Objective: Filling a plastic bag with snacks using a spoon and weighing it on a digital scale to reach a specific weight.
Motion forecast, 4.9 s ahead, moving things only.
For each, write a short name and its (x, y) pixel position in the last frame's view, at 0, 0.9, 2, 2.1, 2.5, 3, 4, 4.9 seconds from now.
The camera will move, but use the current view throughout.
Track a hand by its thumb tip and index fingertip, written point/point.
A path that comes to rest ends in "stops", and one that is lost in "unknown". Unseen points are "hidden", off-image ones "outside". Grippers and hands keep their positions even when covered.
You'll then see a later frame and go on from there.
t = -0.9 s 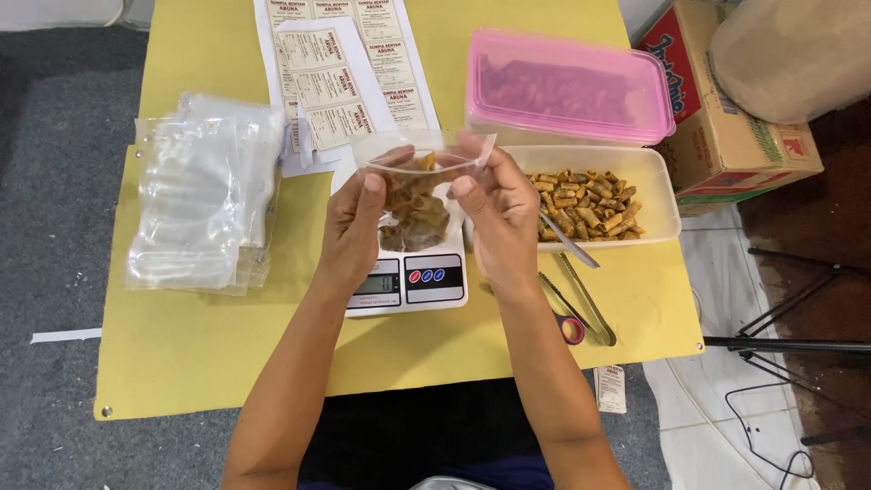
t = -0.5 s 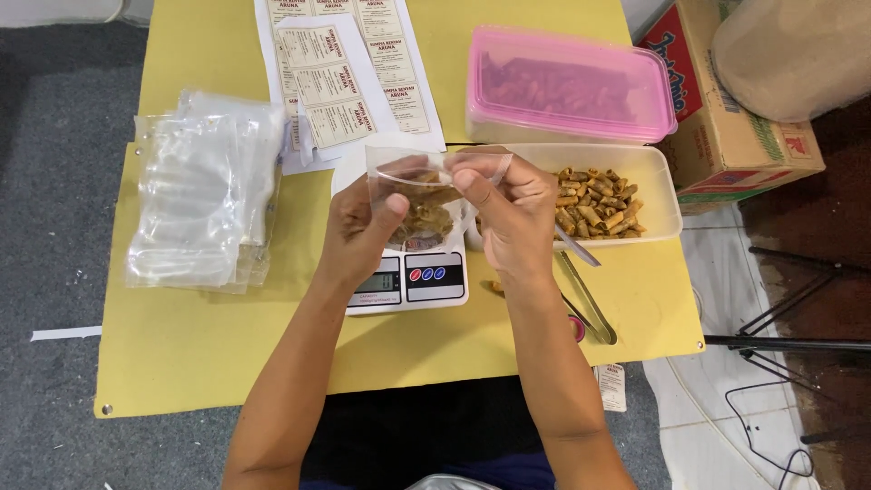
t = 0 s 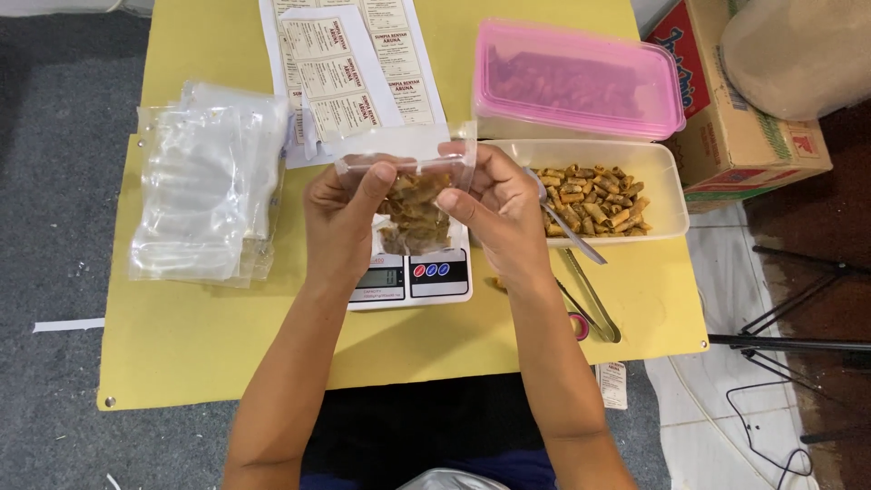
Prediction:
clear plastic bag filled with snacks: (411, 195) (399, 187) (394, 179) stops
left hand: (382, 166)/(395, 169) (355, 176)/(341, 136) (363, 162)/(346, 128) (362, 163)/(345, 129) (341, 153)/(329, 123) (319, 155)/(314, 139) (312, 156)/(308, 138) (304, 160)/(329, 176)
right hand: (436, 193)/(445, 147) (438, 172)/(451, 112) (435, 159)/(436, 100) (436, 160)/(437, 102) (437, 156)/(436, 115) (450, 177)/(448, 160) (462, 175)/(457, 161) (443, 172)/(448, 175)

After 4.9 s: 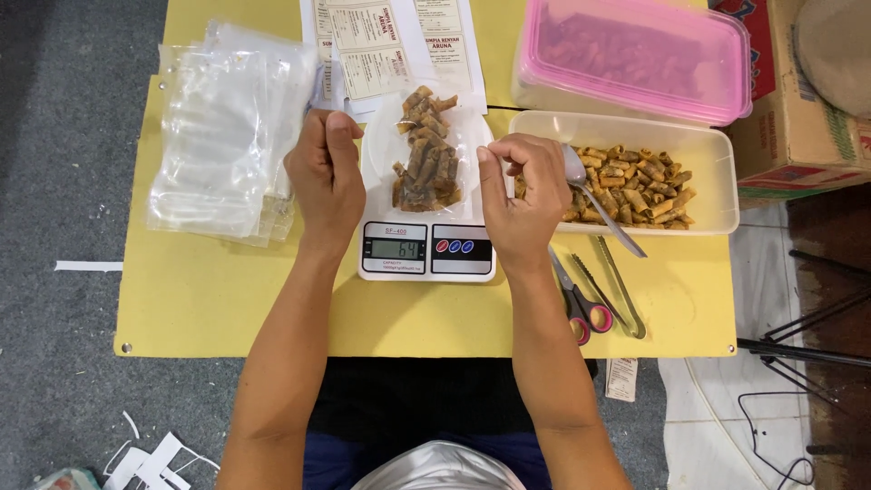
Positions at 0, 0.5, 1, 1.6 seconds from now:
left hand: (334, 118)/(359, 138) (353, 121)/(351, 101) (365, 122)/(367, 120) (325, 105)/(342, 99)
right hand: (485, 144)/(490, 148) (499, 139)/(501, 143) (493, 137)/(492, 135) (478, 127)/(488, 128)

